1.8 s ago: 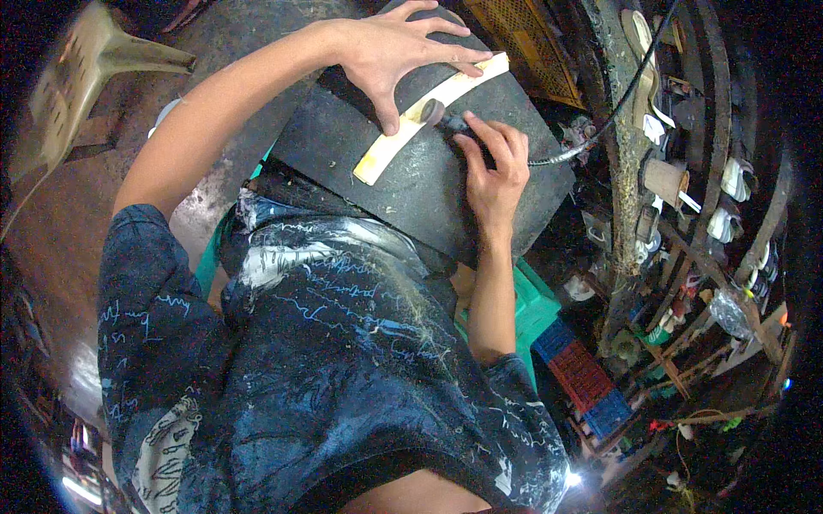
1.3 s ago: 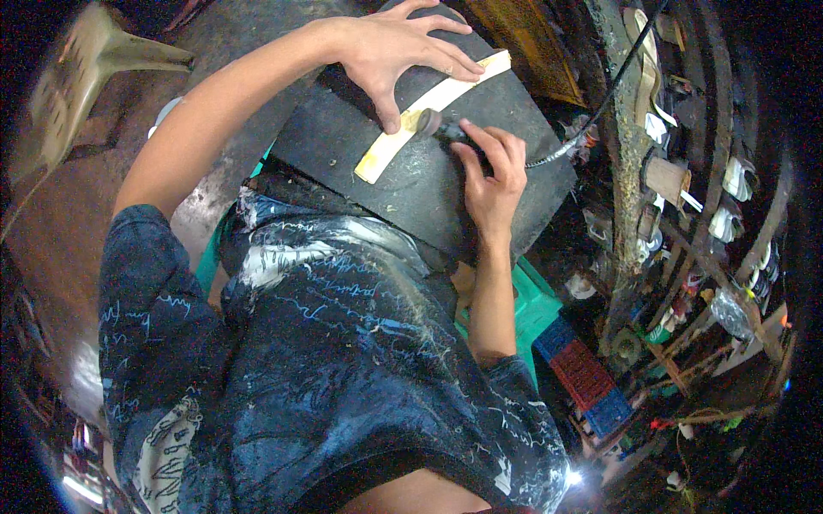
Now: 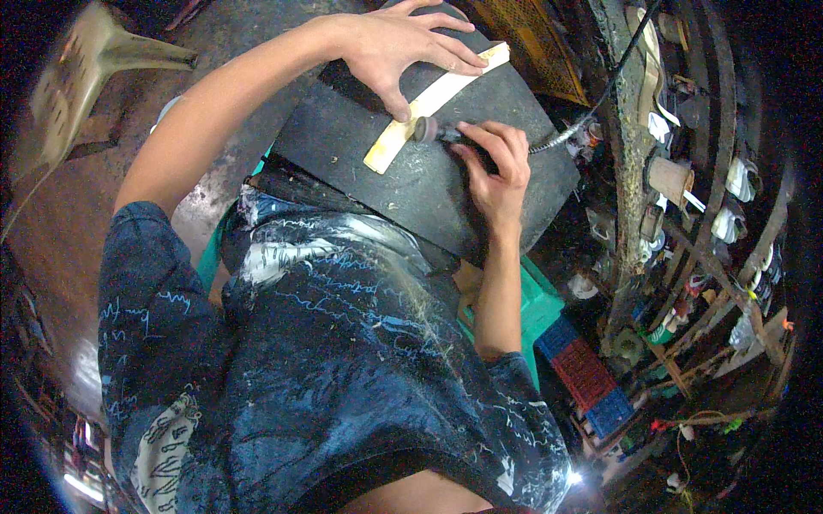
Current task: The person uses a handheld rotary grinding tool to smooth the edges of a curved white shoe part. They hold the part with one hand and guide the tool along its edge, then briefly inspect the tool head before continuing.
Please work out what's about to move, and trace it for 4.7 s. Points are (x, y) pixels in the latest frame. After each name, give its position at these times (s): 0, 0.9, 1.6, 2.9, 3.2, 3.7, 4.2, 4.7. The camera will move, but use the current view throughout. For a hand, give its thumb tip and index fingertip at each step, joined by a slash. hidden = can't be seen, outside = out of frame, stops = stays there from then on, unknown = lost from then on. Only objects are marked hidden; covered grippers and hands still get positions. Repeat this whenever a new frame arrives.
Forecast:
left hand: (402, 120)/(479, 67) (399, 120)/(476, 70) (396, 120)/(476, 70) (396, 118)/(477, 69) (401, 108)/(468, 68) (438, 93)/(468, 76) (440, 95)/(470, 78) unknown
right hand: (459, 146)/(466, 124) (460, 148)/(466, 127) (450, 152)/(457, 128) (446, 155)/(454, 131) (467, 133)/(477, 111) (450, 154)/(459, 131) (465, 140)/(477, 119) (456, 139)/(466, 117)

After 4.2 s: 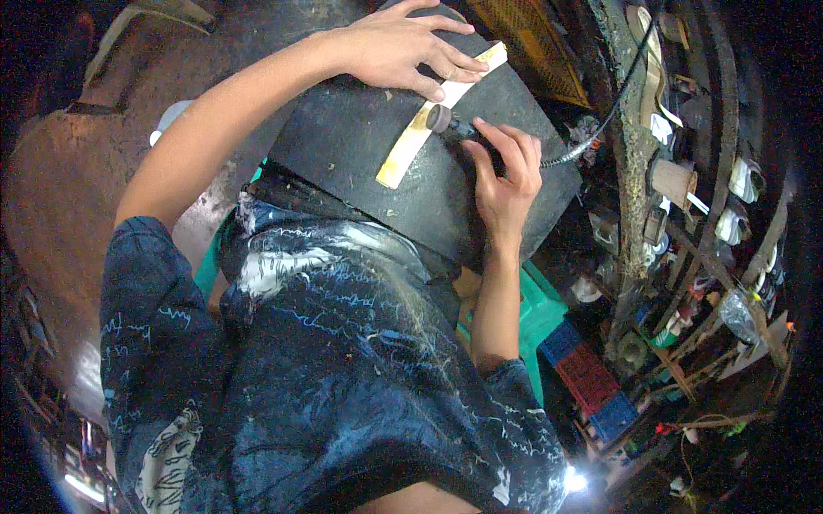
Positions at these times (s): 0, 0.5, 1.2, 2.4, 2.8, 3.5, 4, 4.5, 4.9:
rotary grinding tool: (475, 135) (462, 134) (479, 131) (462, 134) (456, 138) (485, 130) (466, 134) (472, 124) (453, 138)
right hand: (464, 145)/(477, 123) (456, 145)/(465, 122) (469, 140)/(480, 118) (454, 146)/(462, 122) (451, 152)/(458, 127) (472, 140)/(485, 118) (464, 142)/(473, 120) (465, 134)/(475, 112) (453, 148)/(459, 124)

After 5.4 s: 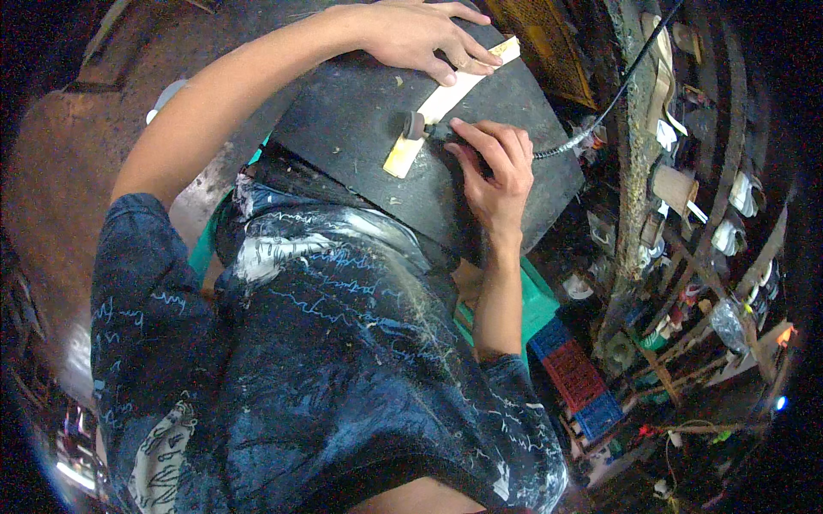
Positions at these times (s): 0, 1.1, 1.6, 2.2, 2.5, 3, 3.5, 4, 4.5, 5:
rotary grinding tool: (454, 135) (480, 134) (461, 140) (481, 145) (480, 139) (458, 151) (475, 145) (452, 159) (457, 157) (446, 169)
right hand: (453, 145)/(461, 120) (473, 142)/(484, 121) (456, 152)/(465, 129) (469, 154)/(481, 133) (472, 149)/(482, 128) (452, 161)/(461, 138) (465, 156)/(475, 135) (449, 168)/(456, 145) (452, 168)/(460, 145) (444, 177)/(447, 153)

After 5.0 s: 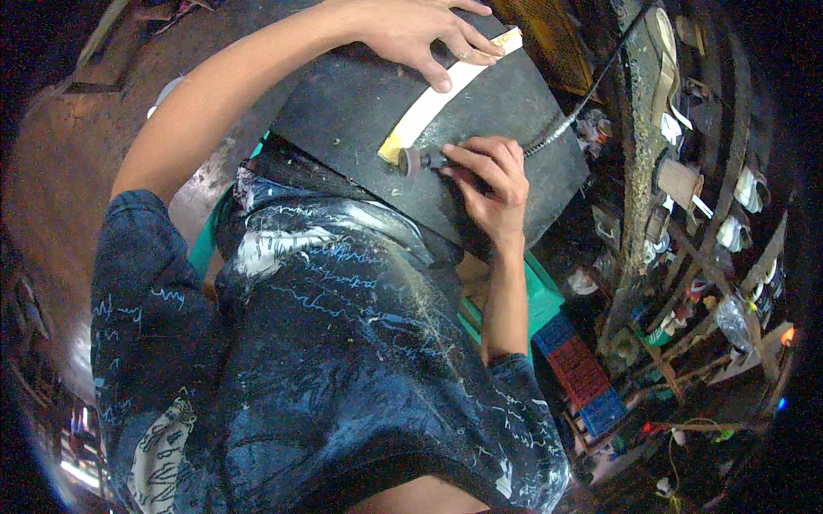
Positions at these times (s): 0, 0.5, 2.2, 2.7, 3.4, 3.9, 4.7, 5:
rotary grinding tool: (449, 161) (479, 135) (446, 156) (452, 153) (476, 121) (457, 135) (463, 139) (472, 119)
right hand: (447, 169)/(449, 145) (468, 147)/(477, 123) (444, 164)/(447, 141) (446, 164)/(450, 140) (471, 130)/(480, 106) (453, 147)/(460, 121) (459, 153)/(465, 129) (468, 130)/(477, 106)

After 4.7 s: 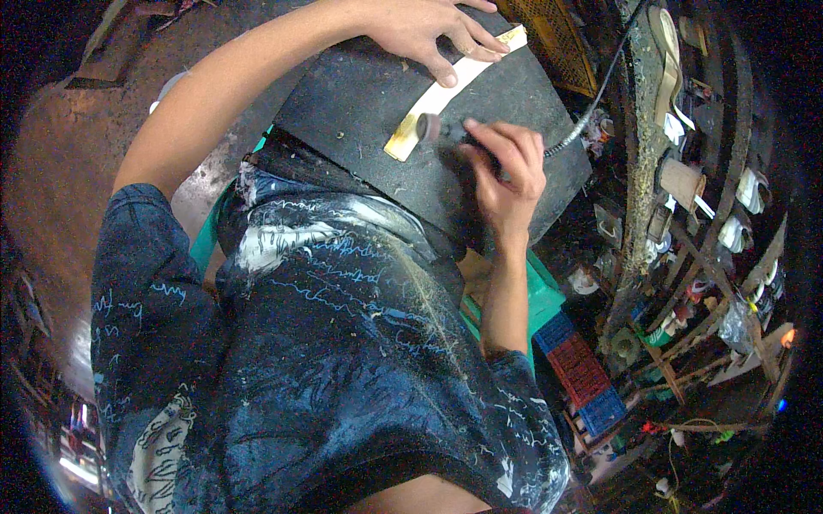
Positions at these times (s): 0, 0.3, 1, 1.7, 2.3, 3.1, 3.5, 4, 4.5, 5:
rotary grinding tool: (467, 136) (476, 116) (458, 124) (468, 125) (450, 136) (444, 143) (441, 151) (441, 147) (468, 132) (472, 132)
right hand: (462, 150)/(468, 125) (472, 127)/(481, 103) (459, 137)/(463, 112) (461, 136)/(469, 112) (449, 148)/(452, 123) (448, 154)/(449, 130) (445, 164)/(441, 139) (444, 159)/(442, 134) (468, 144)/(474, 120) (463, 143)/(475, 119)

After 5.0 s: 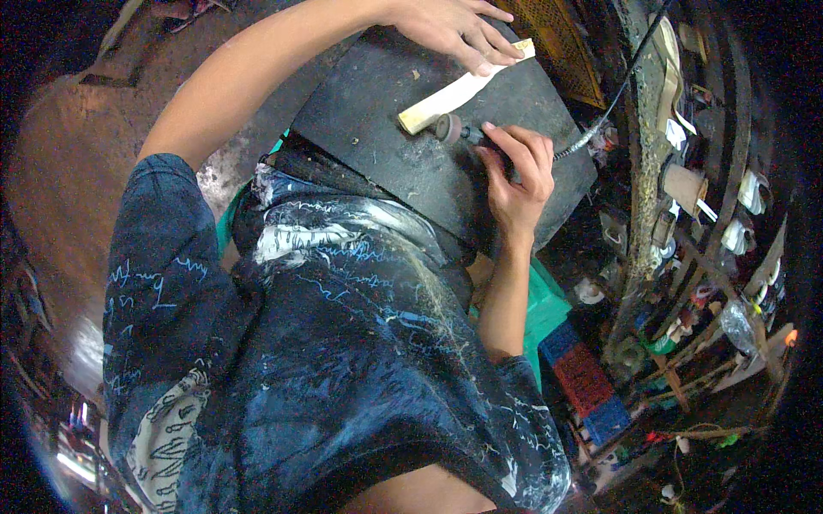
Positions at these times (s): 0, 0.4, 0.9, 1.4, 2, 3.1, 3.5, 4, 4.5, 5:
rotary grinding tool: (484, 139) (474, 138) (462, 137) (471, 131) (472, 128) (468, 127) (451, 139) (479, 121) (471, 119) (460, 133)
left hand: (465, 88)/(501, 63) (443, 98)/(504, 63) stops
right hand: (474, 150)/(486, 126) (466, 150)/(476, 124) (462, 150)/(464, 125) (462, 145)/(468, 122) (467, 140)/(473, 115) (466, 140)/(470, 115) (452, 152)/(454, 127) (475, 132)/(482, 108) (464, 133)/(470, 109) (460, 146)/(463, 120)

